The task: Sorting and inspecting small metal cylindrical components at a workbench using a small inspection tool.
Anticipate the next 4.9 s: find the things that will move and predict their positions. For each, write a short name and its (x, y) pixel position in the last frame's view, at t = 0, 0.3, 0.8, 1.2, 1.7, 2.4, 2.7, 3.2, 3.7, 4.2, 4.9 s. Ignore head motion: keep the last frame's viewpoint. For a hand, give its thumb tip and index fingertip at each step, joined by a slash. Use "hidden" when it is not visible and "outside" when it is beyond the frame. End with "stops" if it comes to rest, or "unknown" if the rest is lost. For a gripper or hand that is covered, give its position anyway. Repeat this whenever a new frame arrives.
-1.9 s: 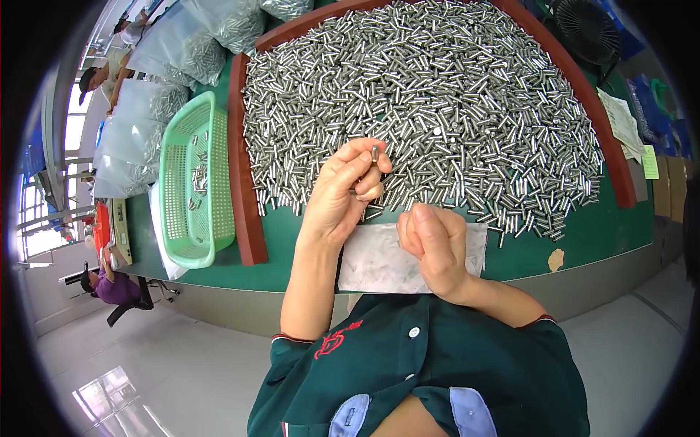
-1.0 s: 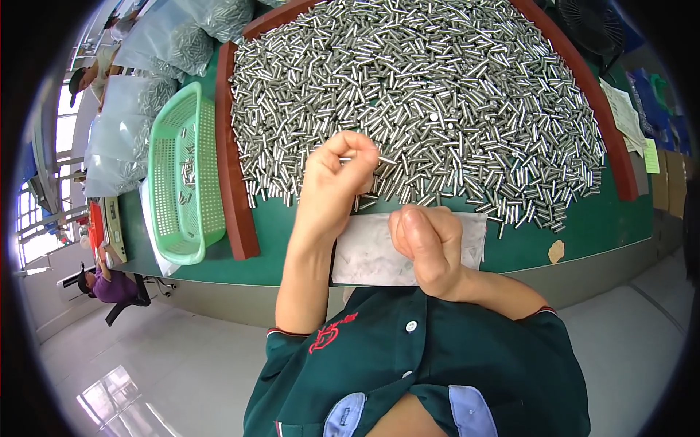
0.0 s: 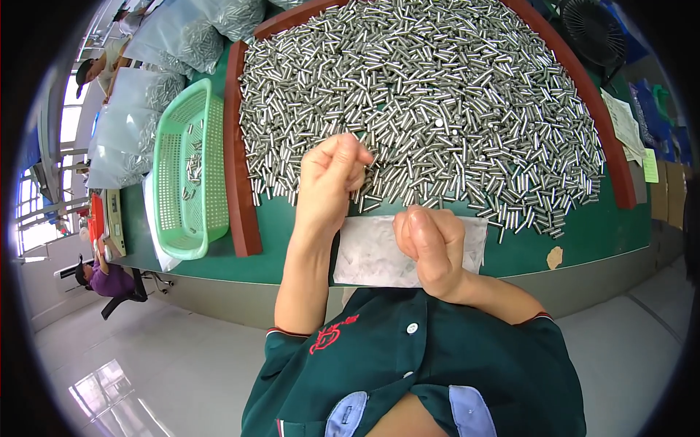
small metal cylinder: hidden (380, 168) (353, 152) (366, 149) (363, 152) hidden hidden hidden hidden hidden hidden
left hand: (345, 137)/(364, 153) (386, 169)/(378, 167) (345, 144)/(355, 148) (352, 145)/(362, 142) (349, 144)/(364, 145) (391, 164)/(386, 162) (385, 161)/(379, 158) (354, 146)/(362, 135) (351, 141)/(370, 137) (358, 136)/(362, 135) (343, 118)/(352, 113)

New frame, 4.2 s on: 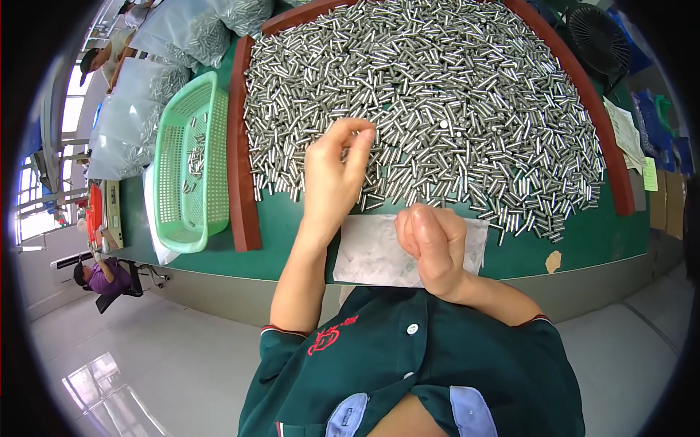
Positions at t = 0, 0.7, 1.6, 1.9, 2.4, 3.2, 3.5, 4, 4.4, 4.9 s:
small flat metal blade tool: hidden hidden hidden hidden (403, 231) (397, 233) (394, 234) (388, 233) (390, 239) (389, 239)
small metal cylinder: hidden (362, 115) (369, 131) (387, 210) (389, 230) (389, 229) (390, 231) (363, 229) (336, 226) hidden
left hand: (364, 134)/(368, 133) (350, 115)/(360, 111) (361, 127)/(375, 126) (379, 214)/(373, 210) (380, 236)/(375, 232) (378, 236)/(375, 238) (378, 238)/(376, 241) (371, 240)/(377, 233) (324, 225)/(332, 222) (133, 174)/(135, 165)

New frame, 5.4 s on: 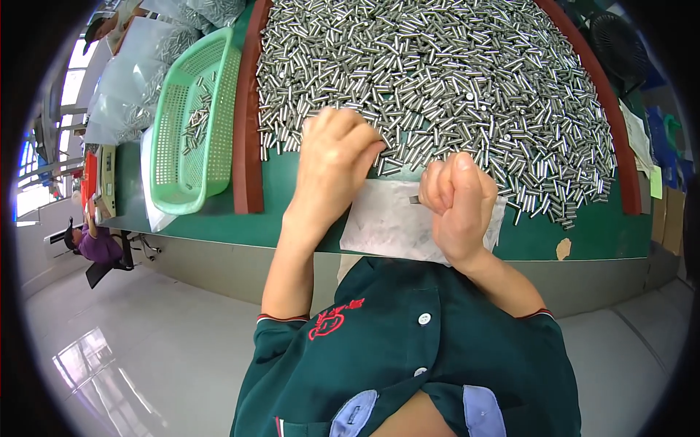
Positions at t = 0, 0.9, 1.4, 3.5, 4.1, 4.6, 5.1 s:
small metal cylinder: hidden (364, 118) hidden (360, 99) hidden hidden hidden
left hand: (376, 147)/(374, 142) (359, 120)/(365, 112) (333, 111)/(351, 122) (335, 92)/(357, 96) (324, 102)/(330, 111) (375, 127)/(371, 121) (334, 101)/(333, 108)

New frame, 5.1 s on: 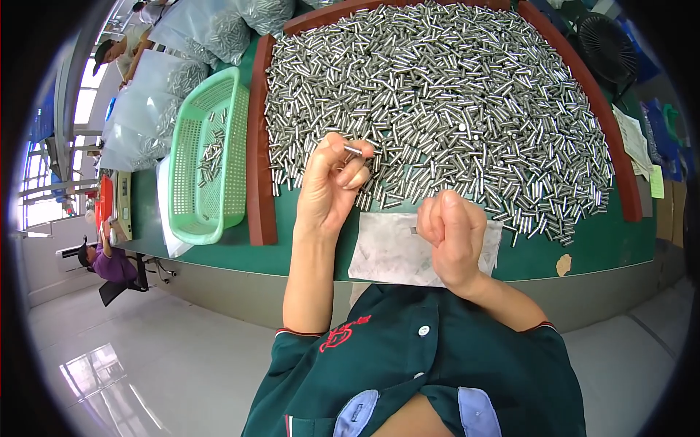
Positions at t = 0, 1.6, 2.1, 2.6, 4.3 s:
small metal cylinder: hidden hidden hidden (367, 192) (346, 171)
left hand: (335, 143)/(334, 150) (348, 159)/(349, 152) (348, 154)/(361, 146) (366, 200)/(360, 192) (335, 171)/(350, 166)

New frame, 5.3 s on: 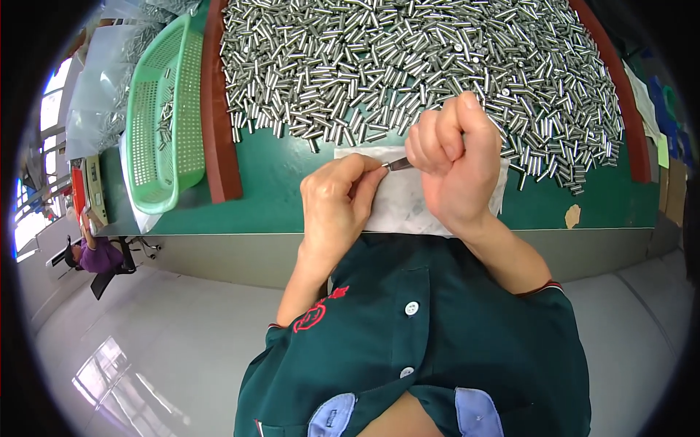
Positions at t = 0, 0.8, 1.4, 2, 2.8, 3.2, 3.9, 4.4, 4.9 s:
small flat metal blade tool: (401, 164) (394, 163) (388, 170) (388, 167) (389, 165) (390, 166) (391, 167) (391, 168) (398, 163)
small metal cylinder: (386, 166) (386, 165) (382, 161) (313, 162) hidden hidden hidden hidden hidden
small metal cylinder: hidden hidden hidden hidden (328, 123) (316, 135) (323, 131) (321, 134) (377, 173)
left hand: (377, 172)/(369, 174) (377, 174)/(370, 175) (372, 170)/(365, 174) (293, 153)/(314, 153) (321, 134)/(314, 132) (307, 142)/(304, 136) (311, 139)/(316, 127) (308, 137)/(325, 123) (377, 180)/(370, 176)
right hand: (467, 96)/(456, 153) (460, 96)/(446, 154) (429, 107)/(426, 163) (438, 105)/(437, 159) (440, 104)/(437, 158) (442, 103)/(436, 157) (441, 103)/(437, 158) (442, 103)/(439, 159) (469, 97)/(455, 153)

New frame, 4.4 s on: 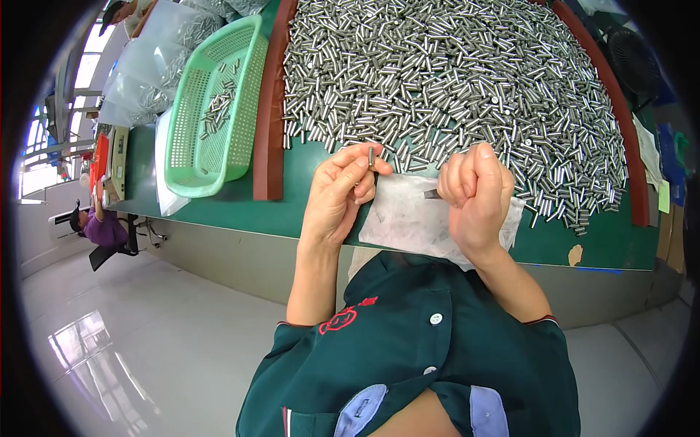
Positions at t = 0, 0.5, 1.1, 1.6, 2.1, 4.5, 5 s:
small metal cylinder: (372, 157) (413, 199) (417, 198) (416, 198) (417, 197) (392, 166) (395, 167)
left hand: (362, 158)/(377, 148) (412, 205)/(406, 202) (408, 202)/(402, 204) (407, 204)/(400, 204) (407, 202)/(400, 203) (403, 168)/(393, 166) (383, 163)/(396, 161)
right hand: (480, 148)/(471, 192) (501, 145)/(484, 189) unknown

